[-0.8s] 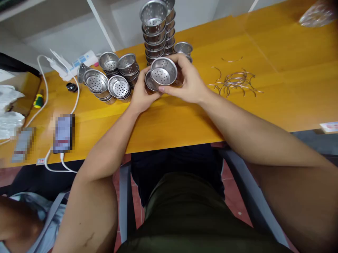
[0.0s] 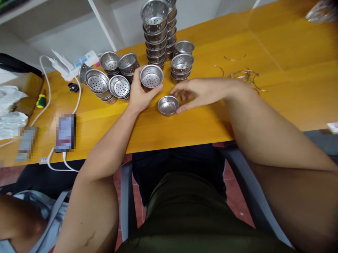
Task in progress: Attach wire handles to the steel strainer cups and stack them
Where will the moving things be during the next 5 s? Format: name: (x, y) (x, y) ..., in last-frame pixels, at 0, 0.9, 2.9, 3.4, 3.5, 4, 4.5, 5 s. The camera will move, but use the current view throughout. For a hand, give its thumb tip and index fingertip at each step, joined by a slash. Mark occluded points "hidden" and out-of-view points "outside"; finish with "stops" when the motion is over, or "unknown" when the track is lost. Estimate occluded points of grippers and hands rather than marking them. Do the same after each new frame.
curved wire handle: hidden hidden hidden hidden (231, 77) (201, 40) (174, 68) (176, 65)
left hand: (161, 88)/(150, 63) (163, 94)/(153, 69) (163, 94)/(154, 70) (163, 93)/(153, 69) (163, 94)/(153, 68) (162, 94)/(153, 66) (163, 96)/(154, 68) (162, 95)/(151, 68)
right hand: (176, 114)/(172, 102) (212, 88)/(219, 86) (235, 82)/(233, 80) (234, 81)/(234, 81) (237, 78)/(233, 76) (177, 52)/(194, 51) (168, 69)/(171, 70) (166, 69)/(171, 68)

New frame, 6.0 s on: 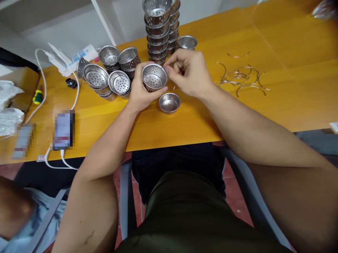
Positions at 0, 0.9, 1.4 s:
curved wire handle: (170, 73) (162, 78) (160, 81)
left hand: (164, 92)/(153, 64) (164, 92)/(160, 71) (166, 94)/(158, 68)
right hand: (155, 72)/(166, 72) (156, 78)/(162, 80) (153, 89)/(163, 81)

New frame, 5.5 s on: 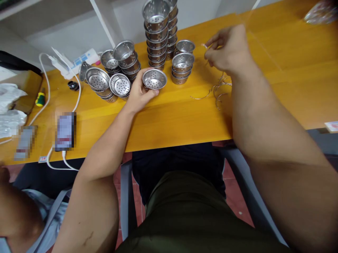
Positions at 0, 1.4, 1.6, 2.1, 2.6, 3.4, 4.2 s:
perforated steel strainer cup: (154, 80) (159, 85) (155, 84) (154, 84) (154, 84) (155, 77) (142, 91)
curved wire handle: (206, 49) (163, 78) (163, 83) (159, 85) (159, 86) hidden hidden
left hand: (160, 90)/(155, 68) (167, 96)/(162, 77) (160, 90)/(160, 80) (163, 101)/(159, 76) (164, 100)/(159, 75) (165, 94)/(150, 60) (174, 99)/(175, 82)
right hand: (210, 54)/(203, 49) (158, 76)/(161, 80) (158, 87)/(162, 85) (156, 92)/(164, 87) (156, 94)/(163, 87) (153, 95)/(155, 84) (149, 99)/(149, 97)

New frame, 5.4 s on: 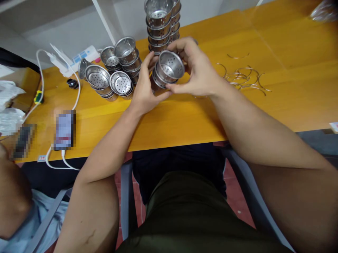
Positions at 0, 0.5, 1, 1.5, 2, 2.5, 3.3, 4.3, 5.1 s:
perforated steel strainer cup: (170, 67) (169, 73) (190, 50) (199, 69) stops
perforated steel strainer cup: (163, 77) (160, 81) (158, 71) (161, 73) (164, 72) (162, 75) (162, 75) (166, 78) (161, 79)
perforated steel strainer cup: (158, 84) (156, 89) (153, 86) (154, 88) (155, 87) (153, 89) stops
curved wire handle: hidden hidden (203, 96) (203, 96) (197, 96) (192, 96) (191, 83) (175, 68) (172, 78)
left hand: (169, 93)/(154, 54) (169, 94)/(161, 66) (166, 87)/(155, 56) (167, 90)/(158, 59) (169, 93)/(159, 59) (167, 94)/(158, 61) (165, 94)/(159, 63) (170, 94)/(162, 69) (169, 94)/(164, 72)
right hand: (163, 84)/(157, 48) (160, 87)/(157, 62) (182, 61)/(181, 44) (192, 73)/(200, 59) unknown

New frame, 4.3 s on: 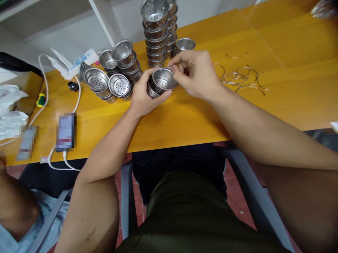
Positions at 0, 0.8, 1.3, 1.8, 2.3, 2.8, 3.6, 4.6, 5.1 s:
perforated steel strainer cup: (164, 79) (159, 81) (161, 81) (159, 76) (166, 62) (152, 78) (142, 87) stops
perforated steel strainer cup: (154, 90) (153, 92) (153, 93) (151, 89) (158, 87) (177, 116) (176, 118) (169, 94) (171, 92)
curved wire handle: (172, 70) (169, 80) (168, 79) (168, 68) hidden hidden hidden hidden hidden
curved wire handle: hidden hidden hidden hidden hidden hidden (221, 69) (216, 67) (214, 66)
left hand: (168, 95)/(160, 71) (167, 95)/(162, 74) (169, 96)/(163, 69) (166, 92)/(159, 65) (174, 99)/(159, 60) (184, 136)/(190, 113) (181, 135)/(189, 114) (176, 111)/(172, 82) (175, 109)/(170, 77)
right hand: (162, 72)/(166, 73) (168, 89)/(170, 84) (166, 89)/(172, 84) (168, 75)/(165, 73) (168, 77)/(167, 72) (154, 91)/(154, 83) (153, 93)/(146, 83) unknown

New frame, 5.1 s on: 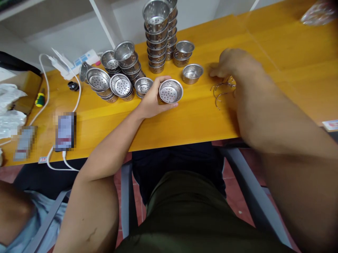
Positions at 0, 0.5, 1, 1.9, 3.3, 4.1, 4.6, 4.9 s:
perforated steel strainer cup: (171, 92) (165, 85) (165, 87) (165, 86) (164, 88) (157, 79) (157, 78) (147, 76)
curved wire handle: (212, 68) (208, 59) (196, 59) (175, 75) (172, 84) hidden hidden hidden
left hand: (175, 109)/(170, 78) (170, 99)/(166, 72) (167, 101)/(167, 72) (169, 98)/(168, 72) (175, 98)/(169, 82) (168, 96)/(157, 63) (165, 94)/(155, 60) (155, 88)/(144, 60)
right hand: (212, 76)/(215, 72) (215, 64)/(211, 60) (191, 55)/(193, 56) (166, 77)/(169, 80) (167, 92)/(172, 87) (166, 92)/(159, 85) (159, 102)/(153, 87) (178, 62)/(174, 55)

